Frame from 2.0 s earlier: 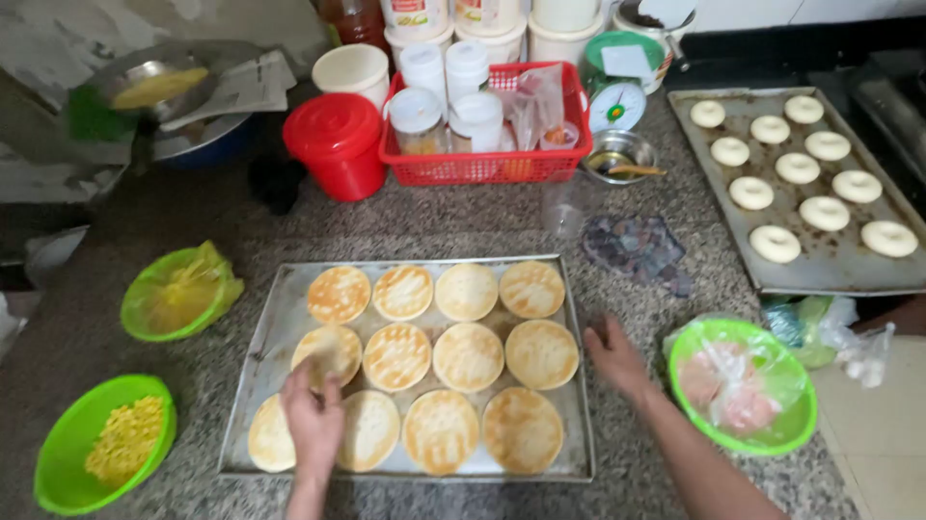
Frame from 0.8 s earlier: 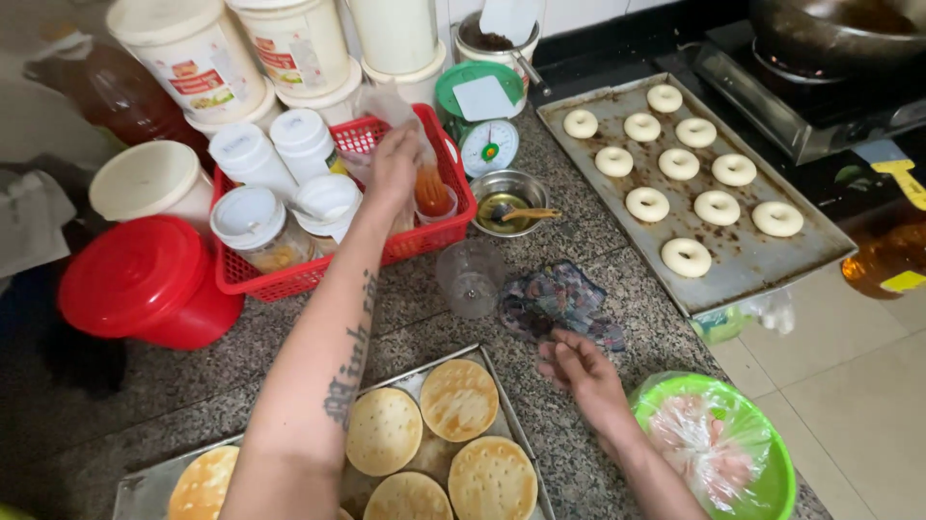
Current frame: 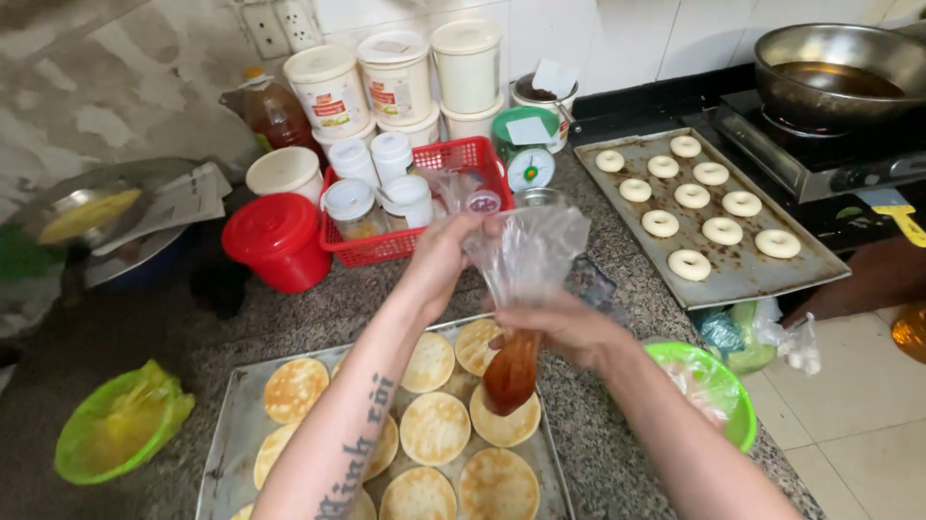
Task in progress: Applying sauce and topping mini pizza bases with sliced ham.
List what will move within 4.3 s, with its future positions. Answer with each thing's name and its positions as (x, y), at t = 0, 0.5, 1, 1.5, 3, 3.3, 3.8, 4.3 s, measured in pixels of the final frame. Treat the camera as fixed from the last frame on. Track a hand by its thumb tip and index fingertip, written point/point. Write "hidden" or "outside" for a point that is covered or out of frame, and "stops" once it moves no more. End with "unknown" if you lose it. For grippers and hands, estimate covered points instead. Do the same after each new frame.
clear piping bag of red sauce: (518, 315) (483, 333) (537, 419) (527, 438) outside (329, 467) (377, 372) (435, 346)
left hand: (478, 215)/(497, 224) (548, 369)/(535, 335) (564, 430)/(598, 452) (542, 437)/(532, 420) (264, 450)/(314, 495) (275, 417)/(318, 462) (353, 344)/(384, 382) (446, 334)/(463, 371)
right hand: (494, 313)/(492, 292) (461, 358)/(468, 328) (492, 320)/(499, 342) (495, 453)/(499, 423) (426, 501)/(426, 507) (452, 450)/(446, 455) (543, 374)/(551, 360) (535, 388)/(549, 368)

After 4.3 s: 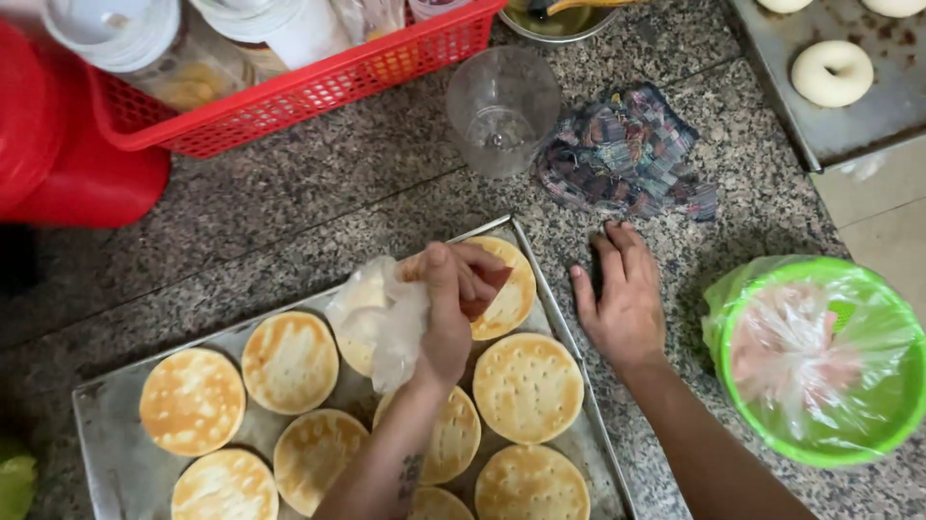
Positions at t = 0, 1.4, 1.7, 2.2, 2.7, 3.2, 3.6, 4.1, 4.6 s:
clear piping bag of red sauce: (420, 311) (366, 355) (351, 370) (336, 363) (298, 379) (254, 393) (228, 417) (195, 441) (133, 452)
left hand: (431, 254)/(472, 309) (421, 329)/(440, 353) (401, 303)/(417, 355) (329, 303)/(383, 357) (317, 326)/(375, 337) (276, 332)/(330, 362) (244, 356)/(311, 380) (210, 380)/(277, 404) (84, 416)/(158, 426)
right hand: (571, 271)/(592, 237) (584, 275)/(602, 244) (585, 277)/(603, 247) (581, 278)/(600, 247) (517, 349)/(512, 343) (474, 342)/(473, 338) (471, 343)/(470, 338) (459, 353)/(458, 347) (435, 361)/(433, 358)

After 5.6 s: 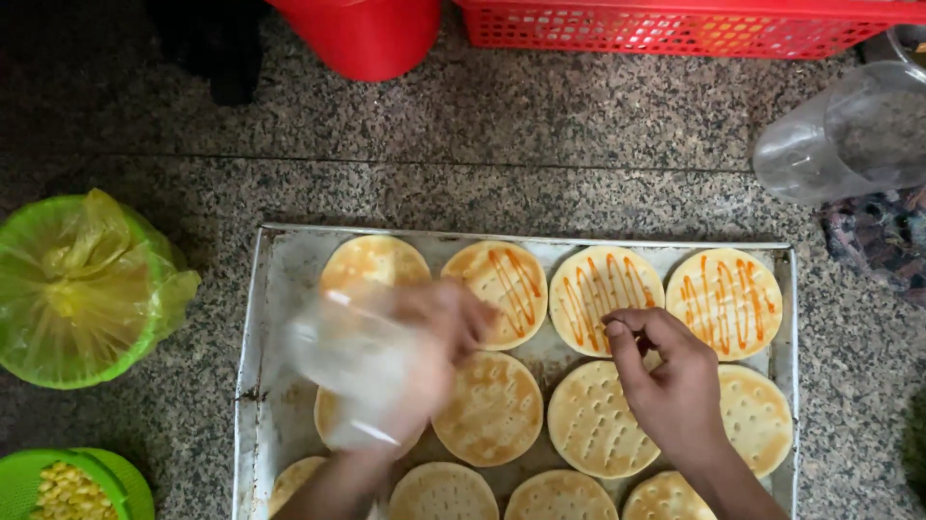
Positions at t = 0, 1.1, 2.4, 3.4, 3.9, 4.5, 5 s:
clear piping bag of red sauce: (391, 350) (364, 369) (193, 343) (241, 394) (313, 447) (261, 492) outside
left hand: (463, 315)/(454, 341) (414, 311)/(443, 353) (199, 274)/(252, 305) (266, 329)/(308, 345) (357, 384)/(388, 405) (330, 423)/(344, 451) (174, 458)/(235, 492)
right hand: (614, 333)/(610, 326) (586, 332)/(580, 326) (526, 323)/(524, 317) (514, 344)/(511, 340) (513, 369)/(511, 364) (521, 390)/(519, 382) (514, 394)/(511, 388)

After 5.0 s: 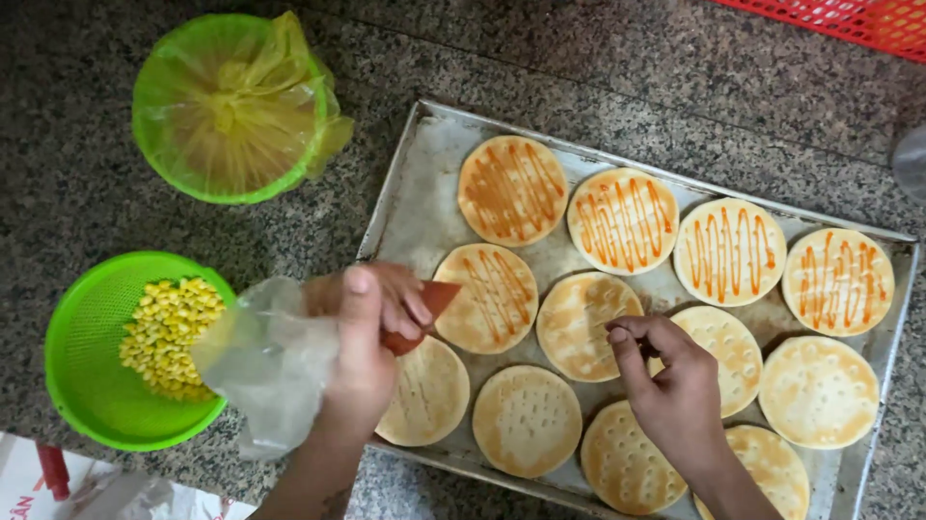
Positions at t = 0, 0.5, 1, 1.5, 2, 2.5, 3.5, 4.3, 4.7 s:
clear piping bag of red sauce: (330, 339) (353, 377) (277, 400) (285, 448) (226, 496) outside outside outside outside
left hand: (362, 277)/(391, 331) (398, 321)/(426, 359) (283, 340)/(336, 375) (317, 387)/(365, 425) (272, 427)/(316, 461) (330, 449)/(372, 490) (514, 498)/outside (560, 476)/(571, 519) (526, 513)/outside
right hand: (618, 337)/(612, 332) (605, 336)/(602, 330) (592, 337)/(589, 333) (573, 352)/(571, 345) (568, 363)/(564, 357) (562, 370)/(556, 365) (660, 409)/(651, 400) (694, 431)/(683, 424) (689, 434)/(678, 426)

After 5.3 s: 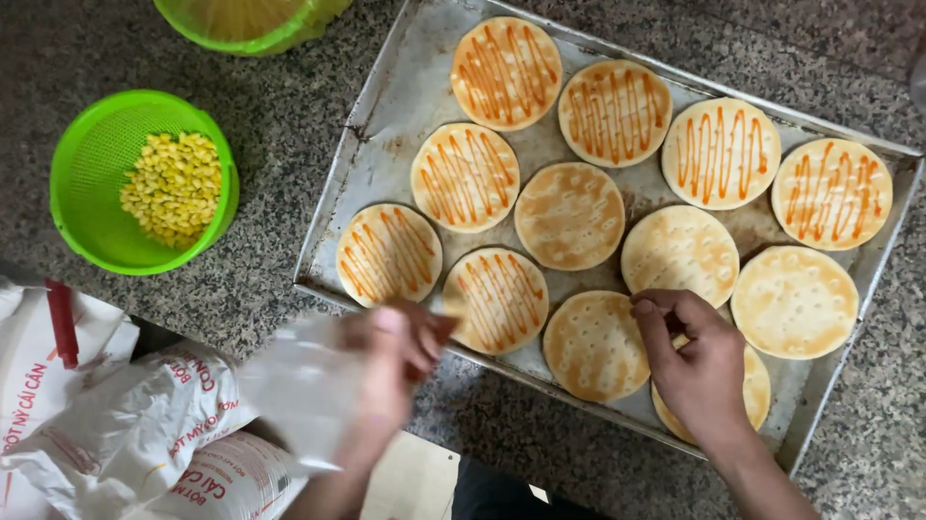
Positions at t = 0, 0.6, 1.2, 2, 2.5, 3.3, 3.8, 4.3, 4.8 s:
clear piping bag of red sauce: (340, 373) (385, 360) (570, 372) (528, 396) (492, 375) (476, 367) (691, 419) (705, 447) (692, 421)
left hand: (389, 322)/(410, 367) (399, 301)/(449, 347) (640, 334)/(643, 382) (579, 373)/(589, 389) (541, 320)/(544, 378) (508, 311)/(539, 364) (767, 384)/(761, 450) (787, 424)/(795, 465) (766, 400)/(736, 443)
right hand: (644, 312)/(638, 306) (696, 326)/(688, 319) (765, 358)/(750, 361) (750, 359)/(743, 352) (744, 362)/(735, 354) (780, 377)/(773, 368) (865, 422)/(857, 408) (870, 435)/(859, 421) (864, 431)/(854, 417)

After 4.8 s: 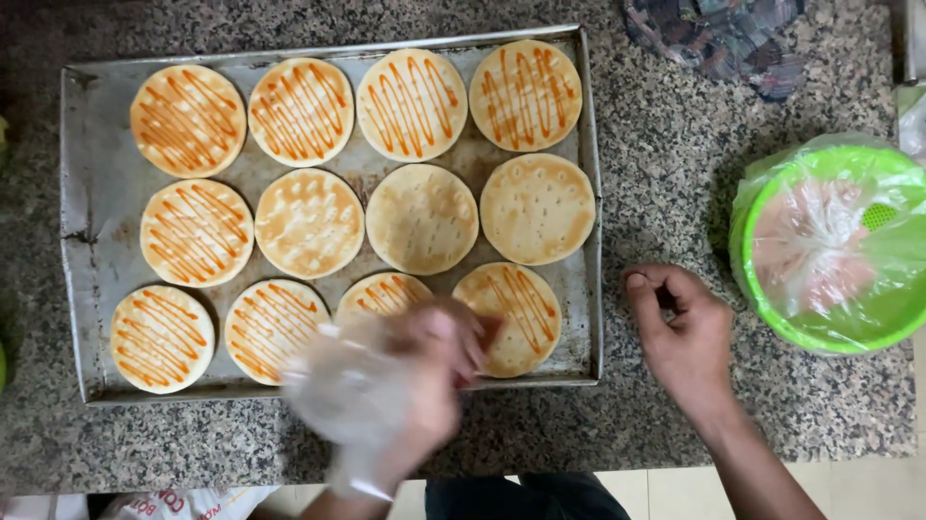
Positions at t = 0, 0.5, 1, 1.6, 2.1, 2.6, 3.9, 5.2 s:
clear piping bag of red sauce: (383, 378) (359, 376) (384, 403) (415, 250) (507, 212) (458, 219) (398, 215) (353, 259)
left hand: (439, 327)/(452, 373) (426, 297)/(412, 372) (436, 352)/(437, 384) (427, 189)/(483, 250) (566, 144)/(591, 210) (488, 197)/(529, 236) (438, 191)/(467, 221) (320, 209)/(366, 200)
right hand: (637, 286)/(628, 276) (633, 285)/(625, 276) (632, 275)/(626, 265) (660, 182)/(668, 153) (640, 176)/(654, 150) (649, 179)/(664, 152) (654, 183)/(667, 156) (652, 184)/(661, 160)

